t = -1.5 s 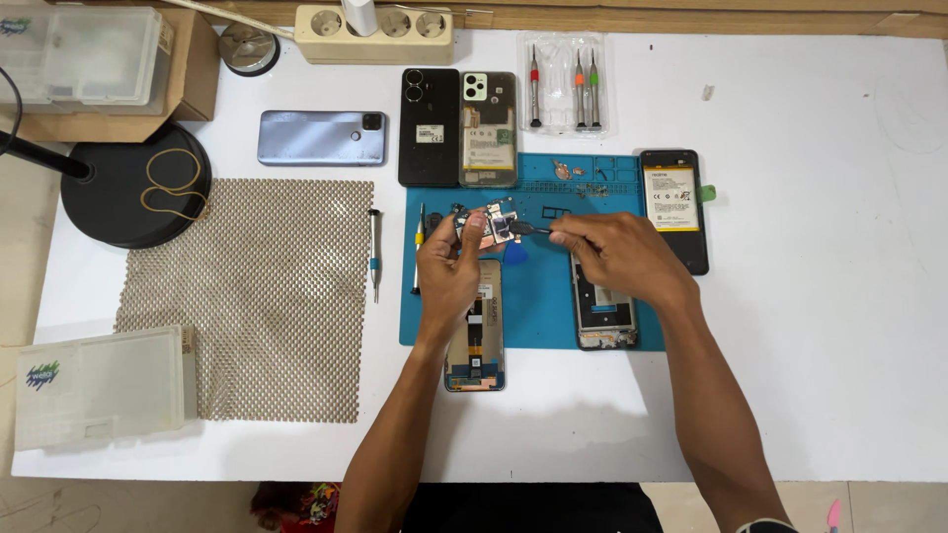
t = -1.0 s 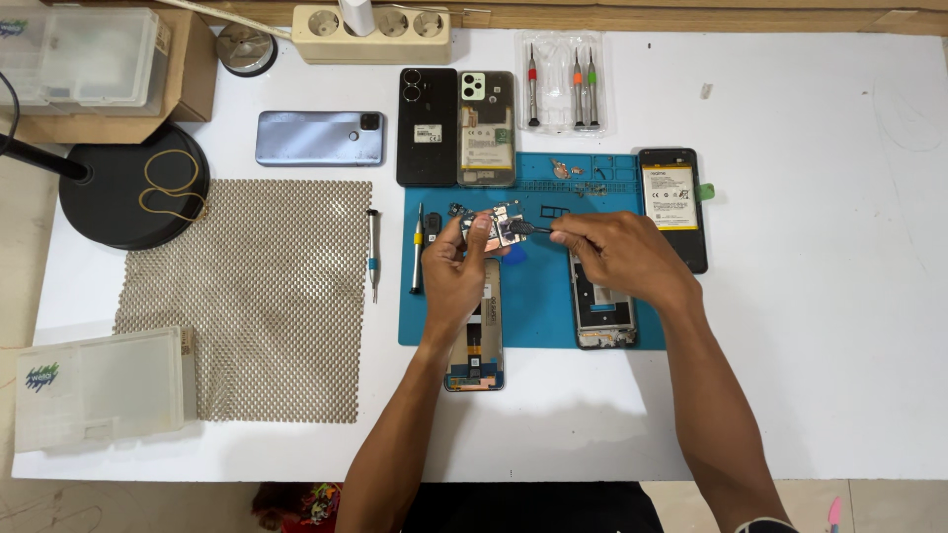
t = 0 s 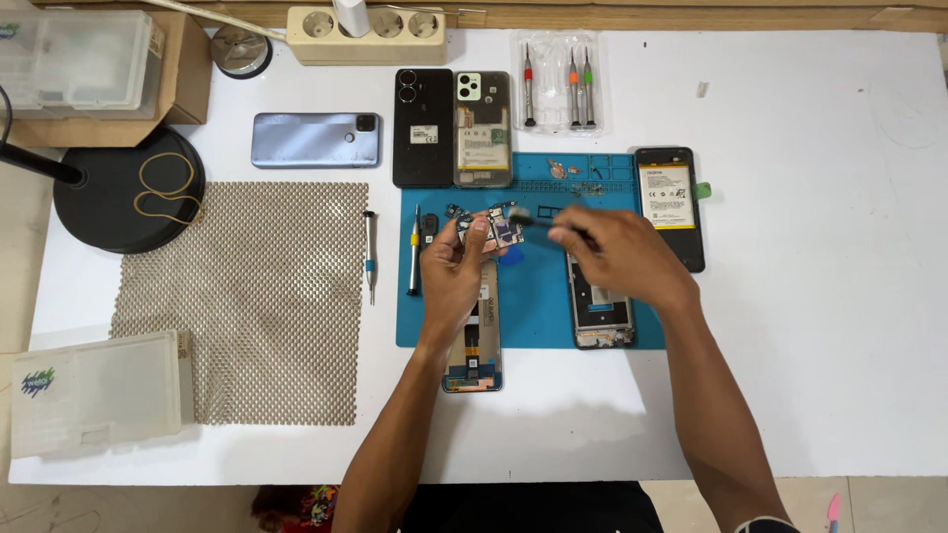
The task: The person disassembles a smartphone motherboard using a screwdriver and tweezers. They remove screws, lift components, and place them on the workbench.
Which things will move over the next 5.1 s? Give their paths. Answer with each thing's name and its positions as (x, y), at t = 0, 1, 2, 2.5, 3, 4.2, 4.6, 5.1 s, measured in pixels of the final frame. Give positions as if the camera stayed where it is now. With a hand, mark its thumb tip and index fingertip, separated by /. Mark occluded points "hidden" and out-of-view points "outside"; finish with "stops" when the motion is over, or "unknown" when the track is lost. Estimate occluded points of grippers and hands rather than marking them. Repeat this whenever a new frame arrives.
black toothbrush: (560, 227) (552, 216) (598, 196) (595, 195) (586, 203) (591, 196) (592, 203) (580, 205)
left hand: (484, 227)/(497, 220) (505, 233)/(513, 228) (489, 225)/(502, 216) stops
right hand: (558, 241)/(565, 244) (521, 236)/(526, 242) (567, 202)/(570, 173) (553, 217)/(566, 178) (550, 221)/(563, 195) (561, 209)/(575, 201) (565, 209)/(570, 196) (562, 206)/(566, 217)

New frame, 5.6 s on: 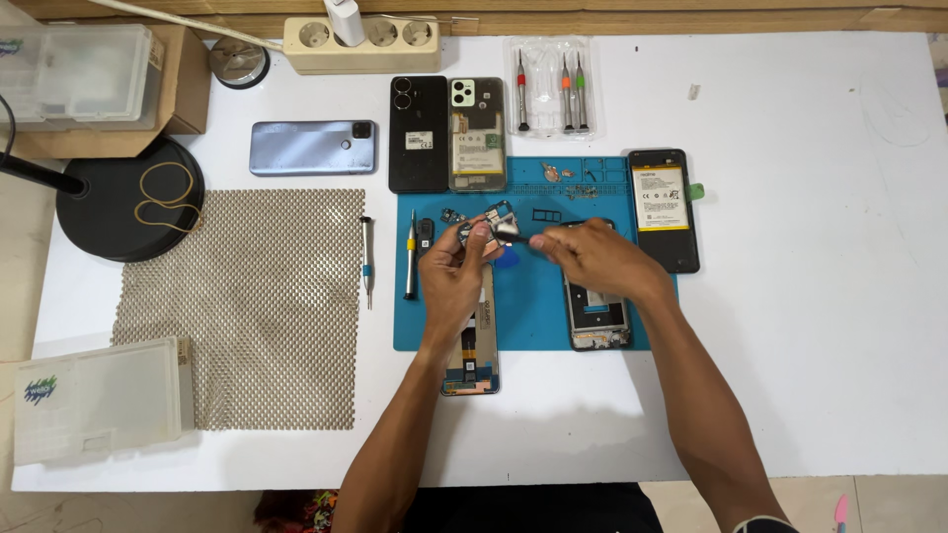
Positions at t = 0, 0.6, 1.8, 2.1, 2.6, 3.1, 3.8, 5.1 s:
black toothbrush: (539, 243) (542, 238) (534, 252) (539, 241) (554, 229) (538, 247) (538, 234) (545, 229)
right hand: (533, 242)/(565, 270) (548, 236)/(572, 263) (535, 253)/(564, 279) (538, 239)/(567, 269) (555, 225)/(582, 265) (540, 244)/(575, 274) (544, 234)/(570, 263) (552, 231)/(572, 259)

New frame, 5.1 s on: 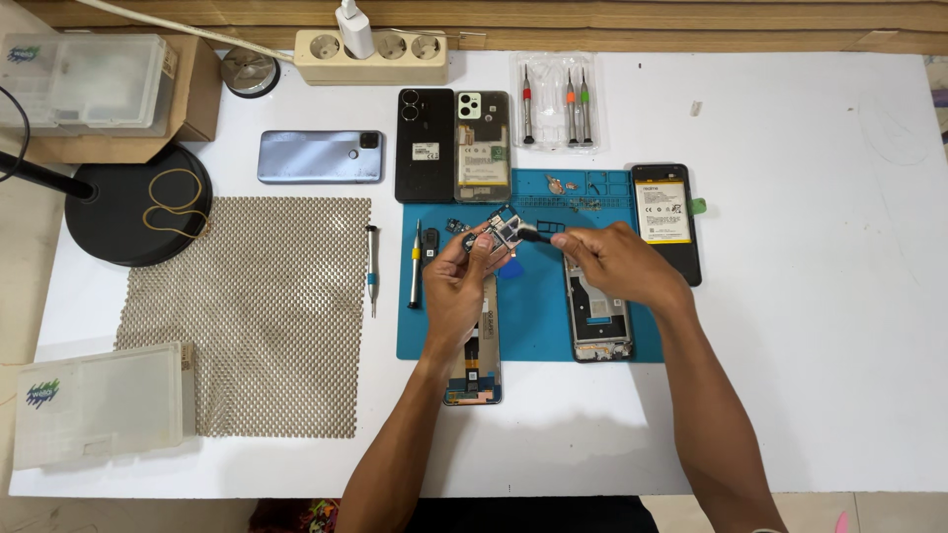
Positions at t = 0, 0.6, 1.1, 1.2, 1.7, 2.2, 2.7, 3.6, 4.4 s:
black toothbrush: (551, 238) (545, 239) (538, 244) (537, 252) (537, 253) (543, 251) stops
right hand: (558, 240)/(578, 268) (546, 239)/(569, 269) (539, 241)/(563, 273) (534, 251)/(553, 279) (536, 253)/(559, 283) (547, 250)/(575, 283) (545, 249)/(572, 281) (538, 244)/(576, 281) (542, 241)/(578, 278)

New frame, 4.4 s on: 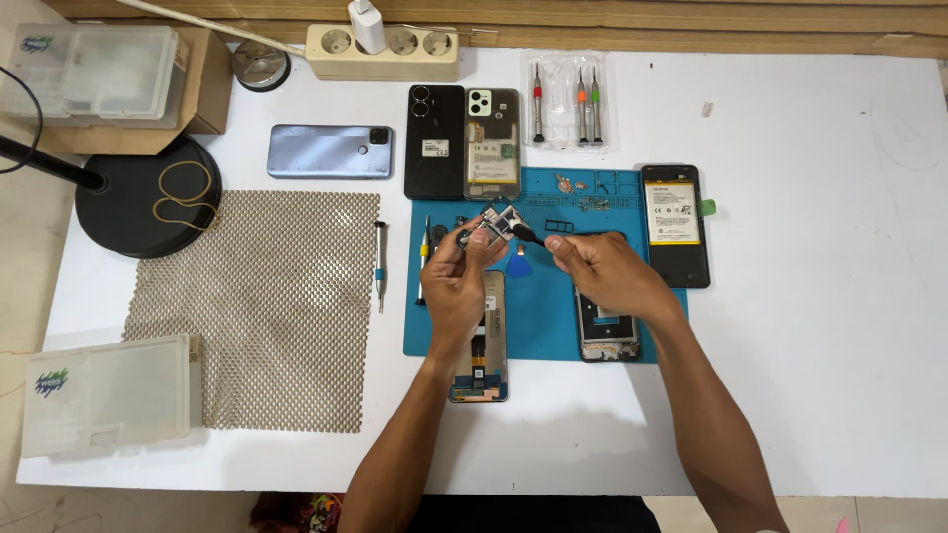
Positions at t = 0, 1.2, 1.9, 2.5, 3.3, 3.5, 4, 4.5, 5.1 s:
smartphone motherboard: (492, 225) (488, 218) (499, 226) (504, 229) (479, 214) (467, 211) (442, 206) (415, 201) (416, 200)
black toothbrush: (548, 243) (550, 241) (555, 249) (571, 244) (587, 225) (560, 262) (557, 267) (550, 279) (550, 279)
left hand: (485, 239)/(491, 220) (479, 233)/(483, 214) (490, 240)/(493, 219) (494, 242)/(501, 224) (470, 229)/(474, 210) (459, 227)/(460, 208) (434, 219)/(434, 200) (405, 212)/(407, 196) (408, 215)/(402, 192)
right hand: (549, 240)/(584, 278) (551, 236)/(581, 275) (555, 244)/(588, 283) (574, 239)/(611, 278) (579, 224)/(570, 236) (547, 252)/(553, 253) (552, 240)/(549, 231) (555, 238)/(550, 240) (530, 260)/(545, 260)

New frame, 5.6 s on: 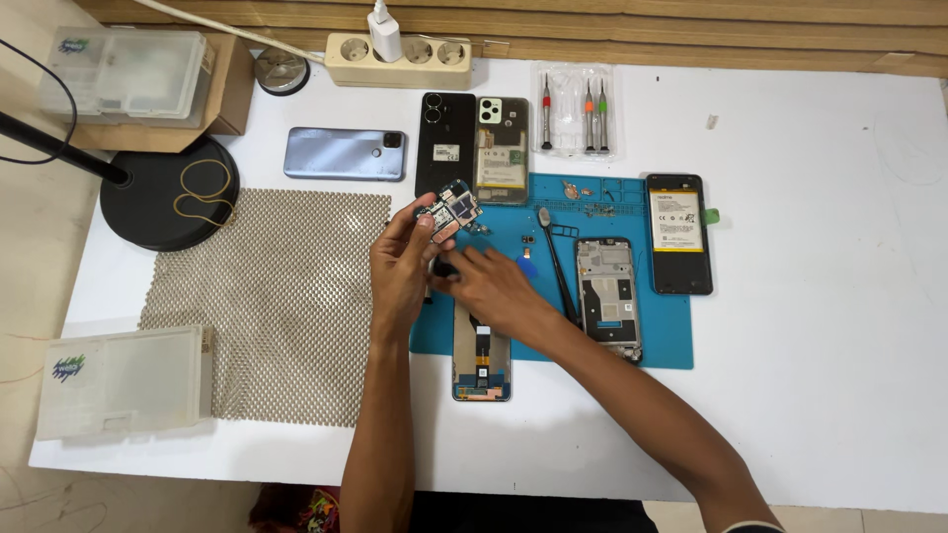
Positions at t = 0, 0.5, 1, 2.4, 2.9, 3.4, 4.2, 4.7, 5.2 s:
smartphone motherboard: (449, 210) (438, 206) (489, 228) (509, 246) stops
yellow-banded screwdriver: (431, 271) (446, 283) (583, 251) (568, 251) (570, 251) (574, 249) (568, 253) (565, 253) (575, 252)
left hand: (430, 220)/(433, 198) (417, 218)/(421, 196) (484, 244)/(474, 211) (507, 259)/(514, 244) (510, 258)/(517, 245) (505, 254)/(511, 235) stops
right hand: (458, 292)/(436, 283) (475, 286)/(457, 279) (557, 255)/(569, 251) (551, 269)/(564, 266) (554, 264)/(569, 263) (559, 264)/(573, 261) (550, 268)/(564, 264) (550, 267)/(563, 265) (557, 266)/(575, 263)

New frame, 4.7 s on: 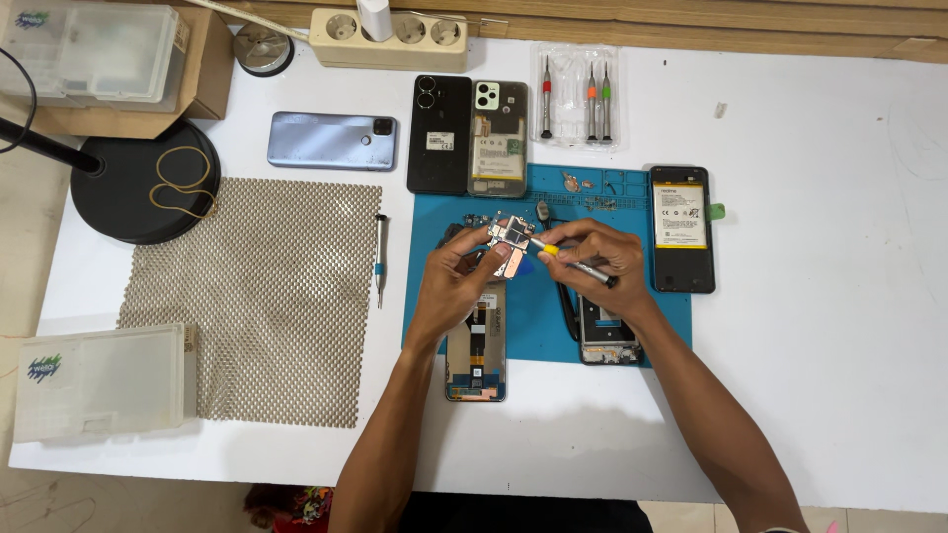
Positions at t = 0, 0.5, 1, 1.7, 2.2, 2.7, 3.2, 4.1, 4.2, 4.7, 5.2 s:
yellow-banded screwdriver: (570, 261) (582, 260) (568, 268) (585, 260) (582, 261) (588, 260) (583, 263) (589, 259) stops
right hand: (548, 264)/(561, 262) (555, 262)/(574, 260) (544, 278)/(554, 270) (558, 252)/(579, 253) (554, 255)/(574, 259) (557, 253)/(578, 254) (556, 262)/(573, 260) (560, 256)/(581, 256) stops

